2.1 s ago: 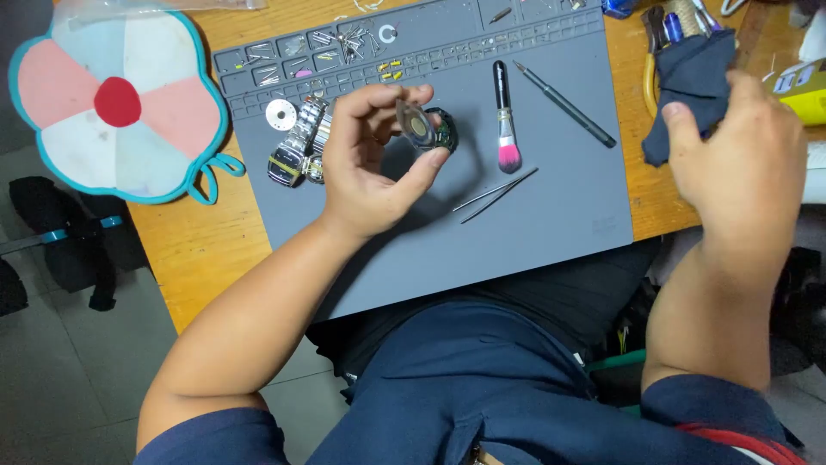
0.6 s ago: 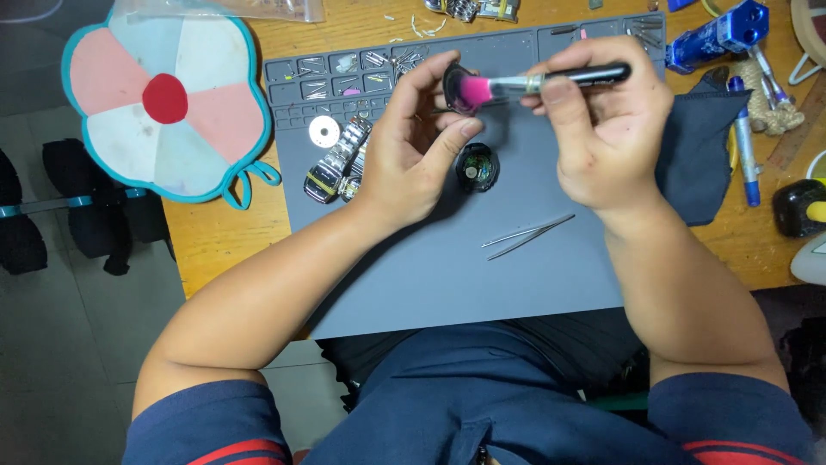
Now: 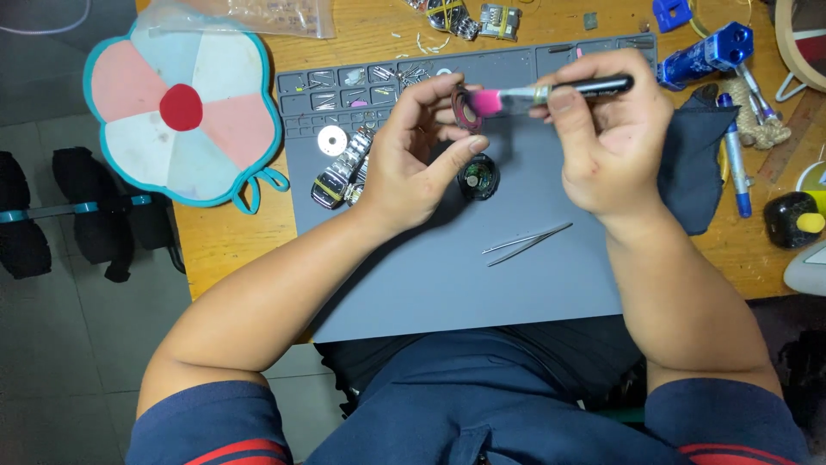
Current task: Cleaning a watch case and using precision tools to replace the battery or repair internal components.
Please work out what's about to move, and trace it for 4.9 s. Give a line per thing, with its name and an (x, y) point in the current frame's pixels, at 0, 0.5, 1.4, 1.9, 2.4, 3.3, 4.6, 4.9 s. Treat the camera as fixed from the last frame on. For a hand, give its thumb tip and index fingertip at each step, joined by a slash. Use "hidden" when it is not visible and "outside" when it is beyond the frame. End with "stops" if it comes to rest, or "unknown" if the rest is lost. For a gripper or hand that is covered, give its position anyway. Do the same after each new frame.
round metal watch case back: (465, 108) (461, 105) (468, 109) (470, 110) (467, 107) (469, 109) (474, 117) (477, 121)
pink-bristled brush with black handle: (549, 94) (567, 94) (581, 95) (575, 91) (576, 88) (581, 87) (556, 109) (563, 98)
left hand: (480, 143)/(458, 79) (474, 140)/(443, 70) (470, 143)/(453, 101) (469, 140)/(460, 101) (464, 137)/(453, 101) (467, 143)/(460, 106) (471, 147)/(462, 109) (471, 149)/(465, 111)
right hand: (555, 88)/(565, 75) (582, 92)/(595, 72) (584, 93)/(597, 77) (584, 84)/(588, 71) (581, 81)/(588, 68) (590, 78)/(590, 70) (558, 99)/(565, 97) (565, 91)/(578, 80)

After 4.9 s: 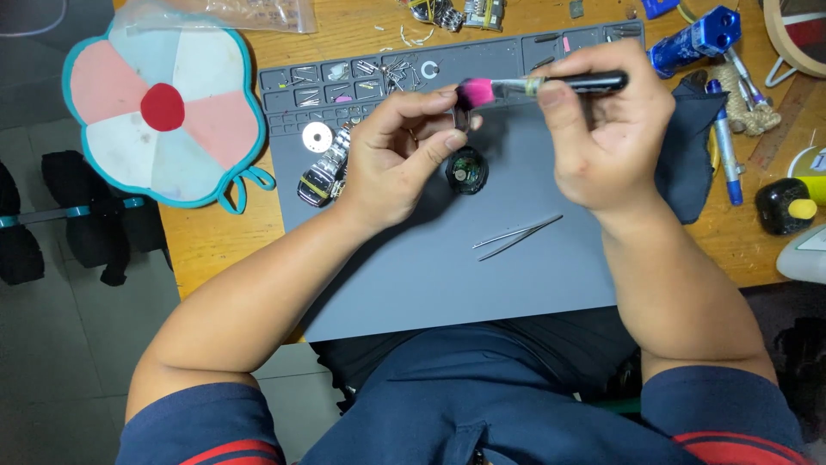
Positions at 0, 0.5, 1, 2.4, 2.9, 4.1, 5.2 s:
pink-bristled brush with black handle: (542, 87) (528, 117) (545, 91) (554, 90) (518, 119) (575, 91) (508, 136)
left hand: (455, 142)/(448, 104) (457, 140)/(451, 104) (459, 144)/(453, 109) (455, 137)/(451, 94) (465, 140)/(427, 61) (462, 138)/(429, 76) (462, 140)/(433, 76)
right hand: (548, 81)/(561, 69) (529, 105)/(536, 99) (551, 89)/(559, 70) (568, 77)/(573, 68) (516, 114)/(528, 104) (583, 85)/(596, 75) (506, 136)/(520, 124)

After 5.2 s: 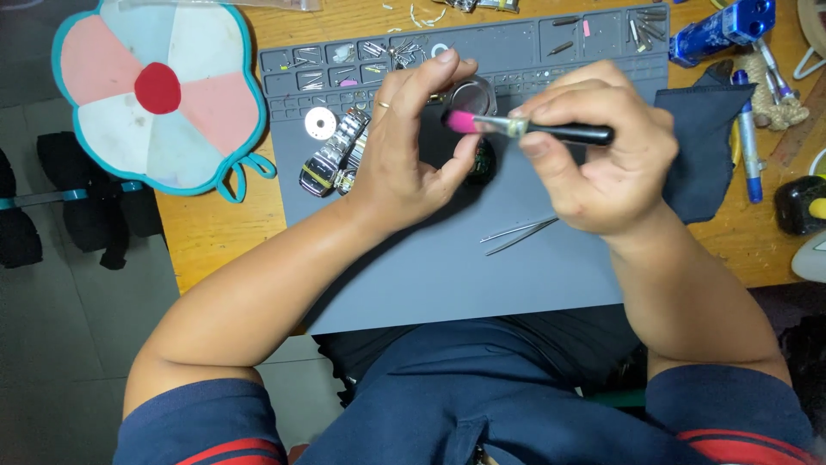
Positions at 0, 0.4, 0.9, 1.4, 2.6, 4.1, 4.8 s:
round metal watch case back: (471, 99) (467, 107) (469, 122) (475, 141) (520, 134) (560, 74) (555, 76)
black digital watch body: (480, 161) (480, 161) (480, 161) (480, 161) (480, 161) (467, 121) (458, 110)
pink-bristled brush with black handle: (527, 128) (565, 99) (560, 155) (541, 157) stops
left hand: (474, 130)/(446, 60) (483, 133)/(439, 60) (487, 146)/(431, 87) (504, 163)/(447, 101) (496, 170)/(466, 121) (445, 108)/(500, 109) (428, 86)/(502, 105)
right hand: (525, 128)/(539, 115) (569, 86)/(581, 87) (549, 143)/(539, 109) (512, 137)/(513, 119) (556, 114)/(553, 125) (603, 62)/(617, 86) (597, 62)/(603, 92)

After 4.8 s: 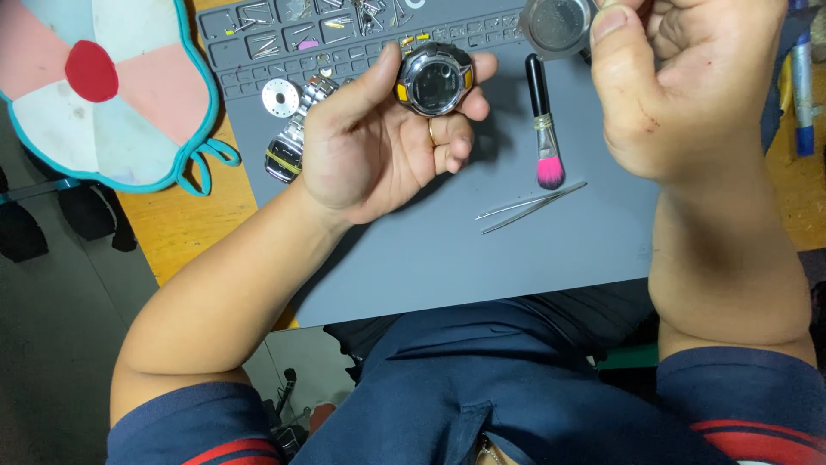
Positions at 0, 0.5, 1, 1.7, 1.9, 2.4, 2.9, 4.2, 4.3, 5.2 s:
round metal watch case back: (558, 23) (528, 76) (492, 101) (483, 120) (483, 122) (483, 121) (482, 117) (466, 114) (468, 113) (476, 122)
black digital watch body: (435, 79) (462, 95) (473, 99) (479, 117) (478, 119) (479, 117) (480, 114) (465, 107) (465, 106) (476, 116)
left hand: (391, 52)/(490, 67) (485, 132)/(461, 29) (487, 149)/(470, 32) (465, 164)/(482, 55) (441, 171)/(482, 61) (455, 146)/(482, 59) (468, 126)/(487, 61) (455, 131)/(449, 53) (455, 133)/(456, 67) (471, 138)/(471, 78)
right hand: (615, 0)/(622, 42) (576, 54)/(575, 68) (533, 75)/(532, 89) (522, 96)/(524, 108) (522, 99)/(523, 111) (520, 95)/(527, 106) (518, 88)/(524, 99) (489, 102)/(483, 78) (487, 104)/(482, 81) (496, 123)/(501, 113)

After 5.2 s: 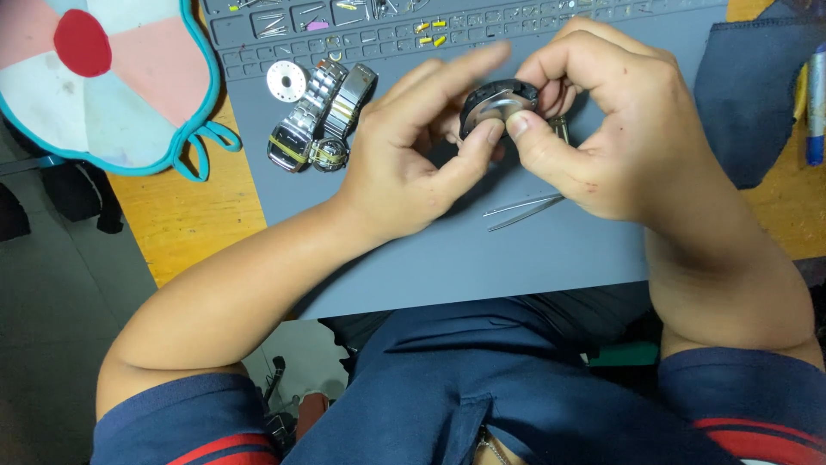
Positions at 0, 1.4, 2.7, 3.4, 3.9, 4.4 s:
round metal watch case back: (499, 111) (492, 127) (486, 119) (503, 132) (504, 143) (503, 140)
black digital watch body: (498, 105) (490, 123) (484, 115) (503, 125) (503, 138) (503, 136)
dark precision screwdriver: hidden (606, 41) (606, 41) (606, 41) (619, 57) (632, 74)
left hand: (494, 128)/(500, 62) (492, 126)/(500, 116) (491, 129)/(502, 106) (501, 145)/(513, 108) (507, 152)/(508, 132) (506, 151)/(503, 136)
right hand: (519, 112)/(526, 102) (506, 131)/(502, 110) (516, 136)/(500, 110) (519, 141)/(514, 102) (562, 100)/(545, 60) (624, 90)/(645, 43)

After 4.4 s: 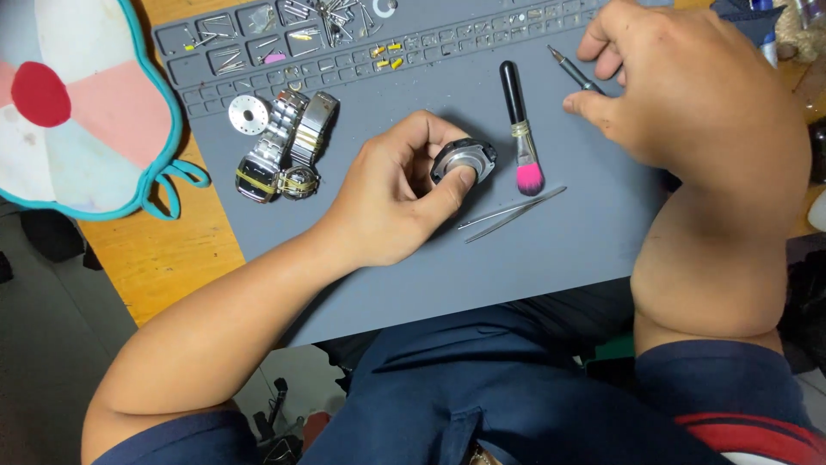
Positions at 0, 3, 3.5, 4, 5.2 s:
round metal watch case back: (463, 163) (443, 149) (439, 148) (432, 158) hidden
black digital watch body: (463, 159) (444, 148) (440, 146) (434, 156) (434, 156)
dark precision screwdriver: (587, 84) hidden hidden (511, 21) (574, 99)
left hand: (468, 173)/(464, 159) (443, 166)/(432, 132) (442, 138)/(433, 112) (402, 102)/(409, 76) (418, 114)/(442, 123)
right hand: (581, 100)/(596, 55) (576, 18)/(577, 57) unknown

